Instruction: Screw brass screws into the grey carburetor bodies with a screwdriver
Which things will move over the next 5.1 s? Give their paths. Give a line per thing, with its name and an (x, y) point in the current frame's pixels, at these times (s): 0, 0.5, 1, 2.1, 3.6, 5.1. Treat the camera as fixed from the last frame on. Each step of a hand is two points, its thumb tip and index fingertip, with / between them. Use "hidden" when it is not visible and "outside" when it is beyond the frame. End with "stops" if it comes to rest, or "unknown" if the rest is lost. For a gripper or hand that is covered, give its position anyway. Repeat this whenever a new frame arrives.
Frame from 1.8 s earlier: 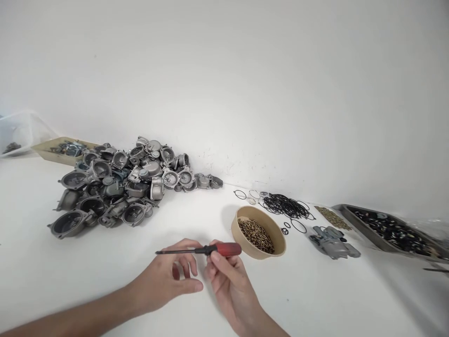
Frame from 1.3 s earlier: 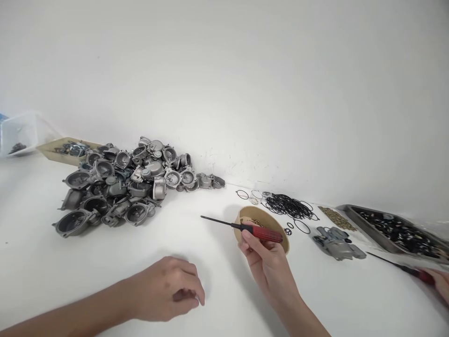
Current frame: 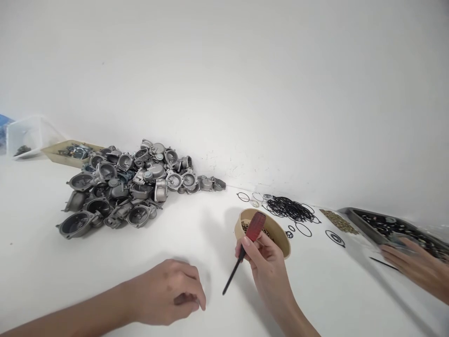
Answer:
red and black screwdriver: (245, 246) (240, 238) (240, 242) (239, 238) stops
right hand: (242, 235)/(241, 241) (235, 241)/(232, 233) (231, 241)/(232, 241) (234, 243)/(230, 235) (236, 244)/(229, 233) (232, 243)/(231, 240)

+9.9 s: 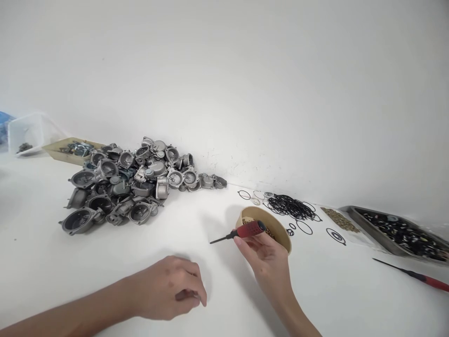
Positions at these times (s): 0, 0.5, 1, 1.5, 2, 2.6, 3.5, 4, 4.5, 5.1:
red and black screwdriver: (238, 232) (238, 233) (238, 232) (238, 232) (239, 231) (247, 232) hidden (288, 310) (241, 278) (211, 274)
grey carburetor body: hidden hidden hidden hidden (19, 214) (19, 214) (26, 231) (96, 227) (201, 235) (202, 236)
left hand: (195, 298)/(205, 308) (195, 297)/(206, 309) (195, 297)/(206, 309) (194, 298)/(205, 308) (194, 299)/(205, 310) (194, 294)/(203, 305) (47, 224)/(32, 215) (117, 229)/(117, 207) (204, 252)/(208, 220) (208, 260)/(208, 222)
right hand: (237, 236)/(236, 230) (236, 237)/(236, 232) (236, 237)/(236, 233) (235, 237)/(235, 234) (235, 237)/(236, 235) (240, 235)/(239, 228) (251, 232)/(251, 228) (242, 250)/(232, 244) (230, 249)/(221, 247) (221, 183)/(222, 176)

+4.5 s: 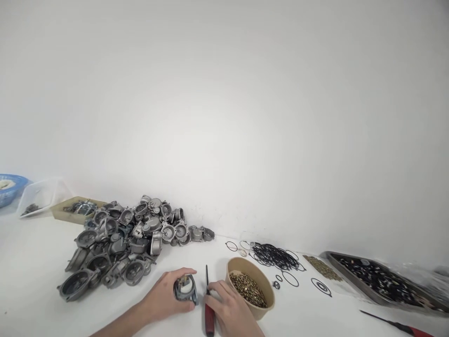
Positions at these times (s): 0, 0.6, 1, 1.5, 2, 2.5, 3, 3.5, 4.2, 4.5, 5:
red and black screwdriver: (209, 303) (189, 298) stops
grey carburetor body: (185, 288) (186, 288) (188, 290) (180, 291) (174, 291) (174, 291) (182, 293) stops
grey carburetor bowl cover: (208, 234) (208, 230) (212, 227) (201, 256) (190, 263) (185, 273) (186, 281) (187, 285) stops
left hand: (189, 309)/(192, 273) (192, 317)/(192, 275) (191, 330)/(193, 270) (187, 308)/(187, 267) (186, 285)/(177, 251) (183, 294)/(182, 249) (183, 301)/(185, 253) (185, 308)/(187, 259) (184, 303)/(187, 257) (183, 300)/(189, 258) (180, 297)/(186, 260)
right hand: (214, 306)/(204, 304) (203, 233)/(204, 226) (209, 228)/(213, 224) (200, 241)/(195, 249) (190, 249)/(182, 253) (188, 262)/(183, 253) (185, 298)/(192, 265) (186, 301)/(195, 271) (186, 302)/(192, 270) (187, 301)/(194, 271) (185, 300)/(188, 272)

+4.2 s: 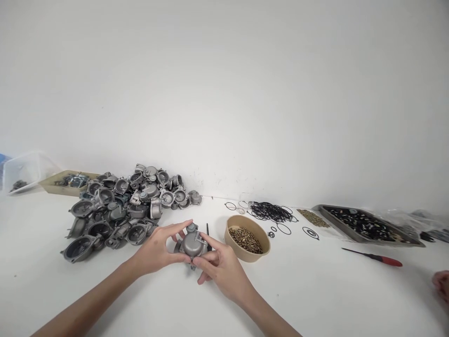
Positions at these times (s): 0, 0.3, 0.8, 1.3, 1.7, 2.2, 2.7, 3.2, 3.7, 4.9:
red and black screwdriver: (208, 236) (208, 236) (208, 236) (208, 236) (209, 251) (211, 260) (278, 214) (260, 215) (256, 217) (262, 214)
grey carburetor body: (190, 251) (190, 250) (189, 251) (188, 254) (187, 253) (186, 254) stops
grey carburetor bowl cover: (193, 242) (193, 242) (191, 243) (192, 247) (190, 249) (189, 250) stops
left hand: (190, 257)/(191, 219) (189, 254)/(192, 219) (186, 252)/(190, 222) (194, 270)/(199, 234) (185, 266)/(197, 240) stops
right hand: (192, 257)/(197, 229) (192, 256)/(199, 230) (191, 255)/(192, 231) (218, 244)/(214, 230) (220, 248)/(206, 247) (219, 255)/(212, 261) (272, 216)/(274, 214) (256, 216)/(258, 217) (254, 218)/(256, 217) (258, 214)/(261, 216)

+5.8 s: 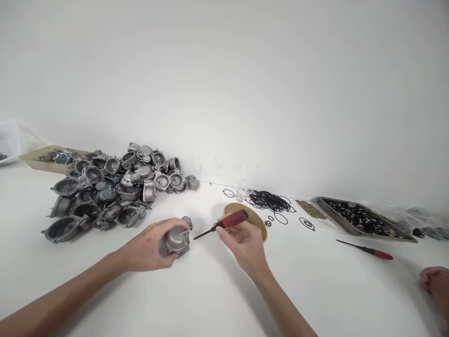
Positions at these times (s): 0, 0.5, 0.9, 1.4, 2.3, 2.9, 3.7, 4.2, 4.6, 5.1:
red and black screwdriver: (222, 224) (208, 229) (202, 236) (197, 240) (183, 254) (182, 250) (209, 238) (213, 234) stops
grey carburetor body: (174, 242) (155, 233) (154, 231) (155, 227) (155, 224) (155, 223) (156, 226) stops
grey carburetor bowl cover: (176, 238) (156, 229) (156, 227) (156, 223) (156, 220) (156, 219) (157, 222) stops
brass screw: hidden hidden (160, 248) (160, 248) (160, 248) (139, 257) (161, 232) (165, 227) stops
left hand: (173, 253)/(188, 230) (143, 244)/(165, 226) (144, 242)/(165, 223) (145, 239)/(164, 220) (153, 237)/(165, 219) (153, 235)/(166, 217) (160, 244)/(166, 220) (166, 238)/(169, 223) stops
right hand: (218, 227)/(219, 224) (203, 231)/(203, 229) (196, 238)/(196, 234) (192, 242)/(191, 238) (177, 258)/(175, 250) (176, 253)/(176, 247) (203, 240)/(203, 231) (206, 236)/(206, 229) stops

